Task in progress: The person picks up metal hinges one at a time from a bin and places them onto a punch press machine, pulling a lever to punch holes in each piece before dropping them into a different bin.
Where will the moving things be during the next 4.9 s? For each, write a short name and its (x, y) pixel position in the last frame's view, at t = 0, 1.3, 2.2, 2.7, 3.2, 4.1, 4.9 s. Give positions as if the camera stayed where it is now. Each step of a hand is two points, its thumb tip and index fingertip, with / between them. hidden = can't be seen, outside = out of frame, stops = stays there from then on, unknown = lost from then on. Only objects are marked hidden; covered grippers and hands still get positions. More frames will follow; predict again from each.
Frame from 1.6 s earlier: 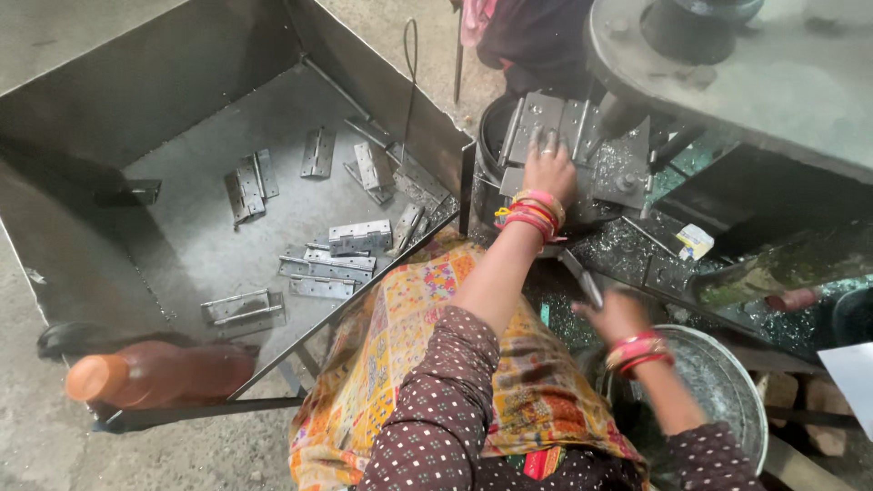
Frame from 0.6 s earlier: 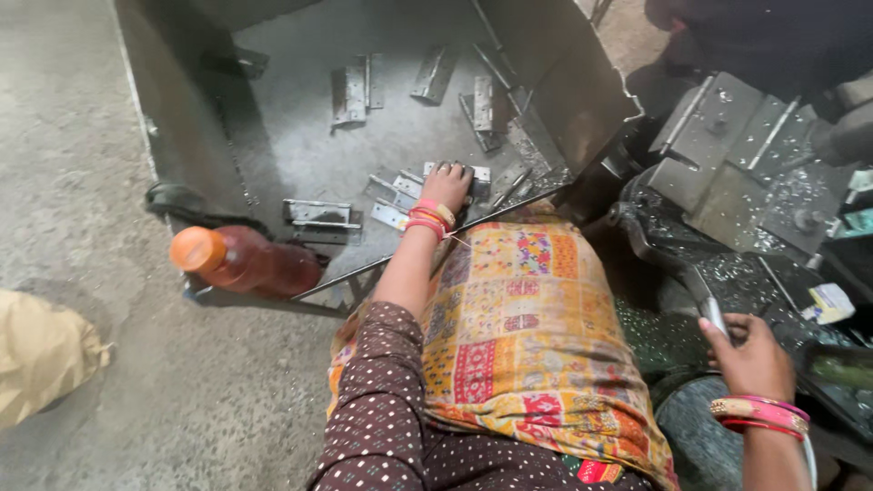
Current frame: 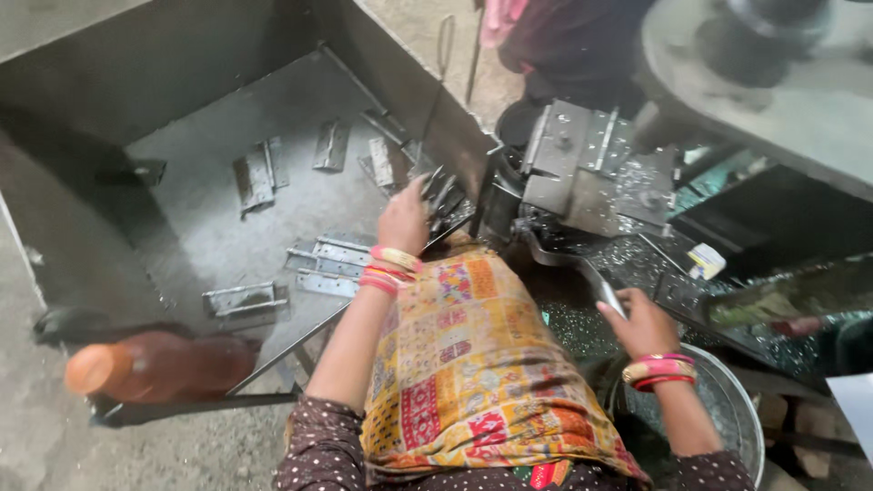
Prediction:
curved metal press lever: (595, 280) (588, 303) (590, 299) (590, 297) (594, 300) (603, 289) (601, 284)
steel hinge: (431, 194) (600, 182) (604, 162) (609, 146) (611, 139) (607, 240) (608, 191)
left hand: (423, 207)/(425, 179) (595, 218)/(590, 194) (593, 205)/(591, 182) (600, 188)/(598, 178) (598, 176)/(596, 167) (613, 236)/(605, 222) (601, 234)/(597, 209)
right hand: (602, 304)/(620, 297) (580, 331)/(603, 327) (582, 328)/(601, 330) (583, 326)/(603, 325) (585, 331)/(607, 337) (627, 293)/(647, 288) (615, 299)/(637, 291)

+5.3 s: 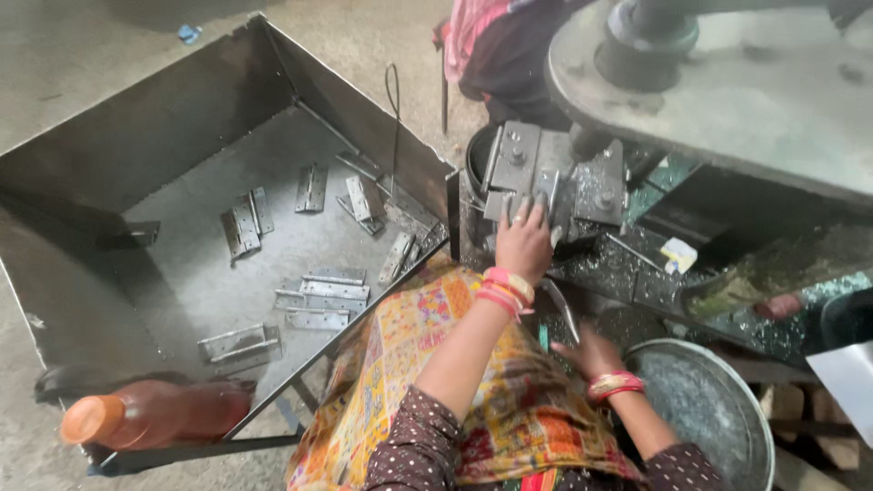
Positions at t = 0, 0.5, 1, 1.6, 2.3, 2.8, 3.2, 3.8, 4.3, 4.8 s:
curved metal press lever: (563, 308) (562, 307) (564, 311) (564, 305) (577, 295) (569, 295) (577, 302) (568, 299) (565, 301) (571, 293)
steel hinge: (552, 195) (548, 179) (554, 182) (555, 165) (552, 151) stops
steel hinge: (334, 288) (334, 288) (334, 288) (334, 288) (334, 288) (329, 296) (333, 286) (538, 211) (549, 198) (548, 191)
left hand: (543, 232)/(542, 210) (547, 217)/(541, 208) (547, 226)/(544, 210) (552, 212)/(551, 204) (480, 240)/(484, 215) (328, 297)/(333, 286) (330, 280)/(337, 264) (543, 245)/(524, 228) (549, 239)/(543, 217) (551, 221)/(542, 204)
right hand: (554, 340)/(580, 326) (559, 339)/(583, 332) (558, 345)/(584, 339) (558, 339)/(584, 334) (574, 326)/(599, 334) (570, 327)/(591, 326) (573, 333)/(596, 330) (562, 329)/(590, 327) (559, 333)/(585, 329) (566, 328)/(593, 322)

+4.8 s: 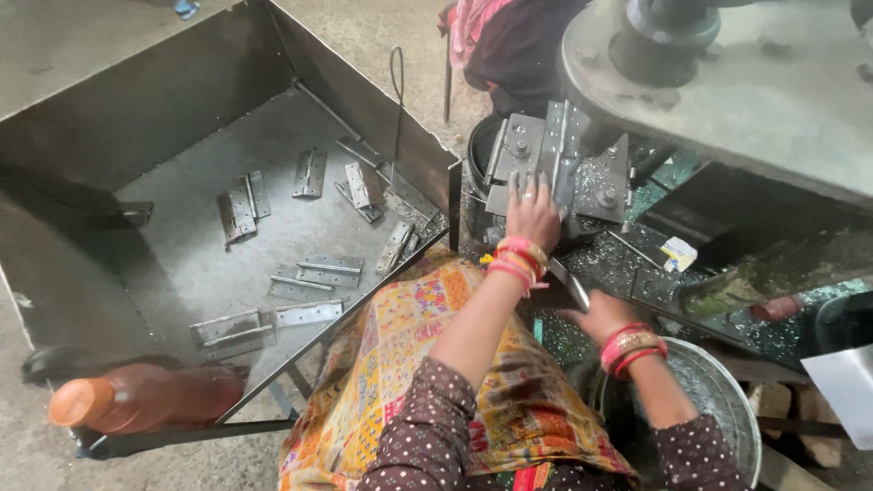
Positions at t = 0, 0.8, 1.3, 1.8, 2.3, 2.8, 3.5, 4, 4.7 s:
curved metal press lever: (570, 284) (562, 303) (562, 313) (575, 291) (572, 290) (569, 288) (568, 289) (564, 296) (571, 287)
steel hinge: (554, 179) (562, 157) (565, 149) (555, 231) (559, 175) (546, 202) (557, 184) (554, 167) (560, 154)
left hand: (555, 210)/(547, 193) (553, 197)/(552, 185) (556, 180)/(554, 171) (544, 259)/(545, 236) (557, 204)/(555, 199) (563, 236)/(539, 211) (550, 220)/(547, 198) (554, 213)/(548, 199) (552, 196)/(551, 186)
right hand: (564, 319)/(591, 314) (556, 337)/(579, 333) (554, 344)/(576, 344) (586, 286)/(609, 279) (594, 282)/(614, 277) (590, 282)/(606, 279) (560, 322)/(582, 313) (559, 332)/(582, 327) (565, 322)/(590, 320)

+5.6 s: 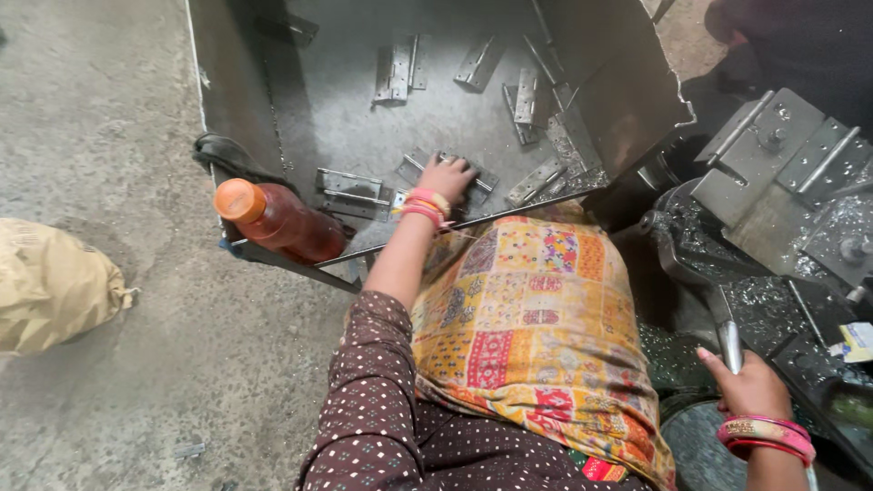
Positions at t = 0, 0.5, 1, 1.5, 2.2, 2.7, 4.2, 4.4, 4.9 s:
curved metal press lever: (724, 322) (721, 321) (701, 319) (703, 320) (682, 330) (710, 321) (716, 306) (743, 326) (740, 325)
steel hinge: (464, 177) (463, 179) (580, 180) (827, 215) (838, 219) (838, 199) (833, 181) (811, 265) (870, 215)
left hand: (463, 190)/(475, 174) (466, 187)/(467, 182) (539, 182)/(560, 164) (746, 239)/(733, 211) (743, 254)/(757, 229) (768, 231)/(764, 213) (743, 232)/(750, 219) (733, 280)/(750, 259) (799, 237)/(821, 225)
right hand: (701, 353)/(722, 374) (697, 350)/(720, 369) (680, 347)/(700, 355) (681, 346)/(701, 362) (663, 354)/(683, 368) (685, 349)/(704, 358) (720, 329)/(738, 341) (767, 329)/(780, 338) (772, 332)/(780, 341)

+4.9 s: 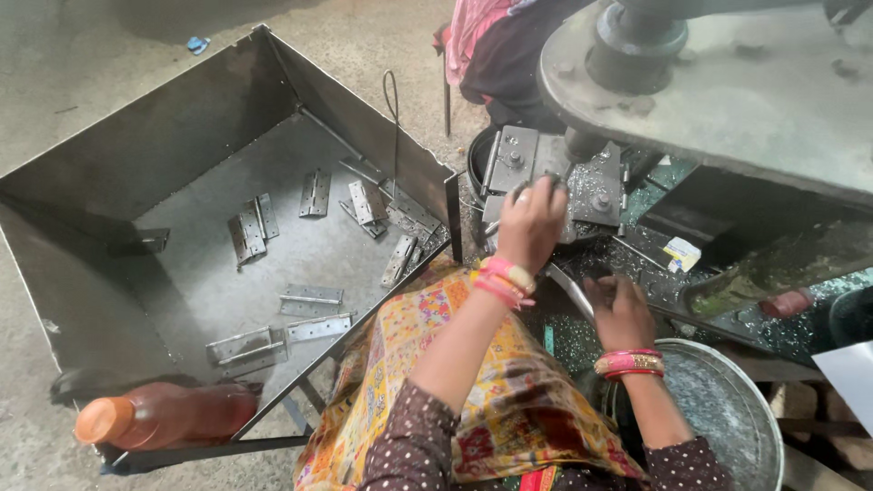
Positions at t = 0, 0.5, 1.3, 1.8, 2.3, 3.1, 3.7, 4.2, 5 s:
curved metal press lever: (572, 289) (571, 288) (569, 291) (570, 290) (571, 286) (570, 307) (581, 282) (589, 282) (576, 283)
steel hinge: (548, 185) (543, 213) (548, 195) (547, 183) (550, 169) (551, 145) (551, 153) stops
steel hinge: (319, 327) (319, 327) (319, 327) (319, 327) (319, 327) (319, 327) (319, 327) (329, 303) (342, 302)
left hand: (550, 212)/(555, 197) (558, 240)/(534, 217) (549, 227)/(539, 200) (545, 215)/(541, 199) (547, 210)/(543, 193) (549, 191)/(549, 187) (338, 297)/(341, 288) (316, 306)/(323, 290) (322, 311)/(326, 296)
right hand: (589, 284)/(605, 285) (587, 284)/(600, 288) (564, 325)/(588, 320) (564, 324)/(592, 322) (564, 322)/(592, 316) (568, 333)/(591, 337) (582, 315)/(609, 326) (587, 314)/(614, 325) (577, 315)/(605, 326)

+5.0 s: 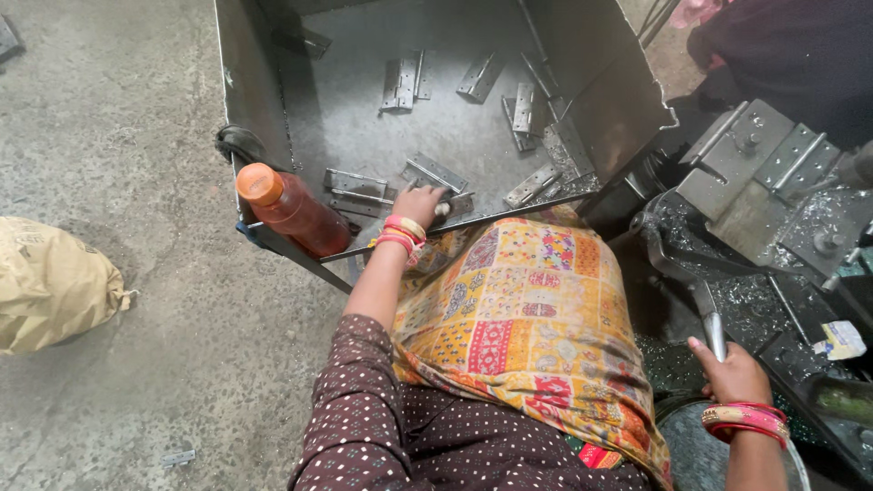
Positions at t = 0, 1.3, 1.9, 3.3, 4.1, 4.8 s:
curved metal press lever: (708, 311) (709, 314) (712, 315) (696, 323) (672, 327) (694, 314)
steel hinge: (445, 205) (454, 200) (447, 192) (725, 208) (753, 209) (764, 190)
left hand: (433, 202)/(444, 191) (455, 206)/(459, 193) (431, 193)/(440, 174) (730, 241)/(718, 202) (733, 246)/(735, 226) (745, 227)/(745, 214)
right hand: (691, 340)/(709, 366) (689, 344)/(707, 372) (690, 342)/(708, 364) (676, 351)/(704, 364) (655, 358)/(675, 365) (677, 344)/(697, 355)

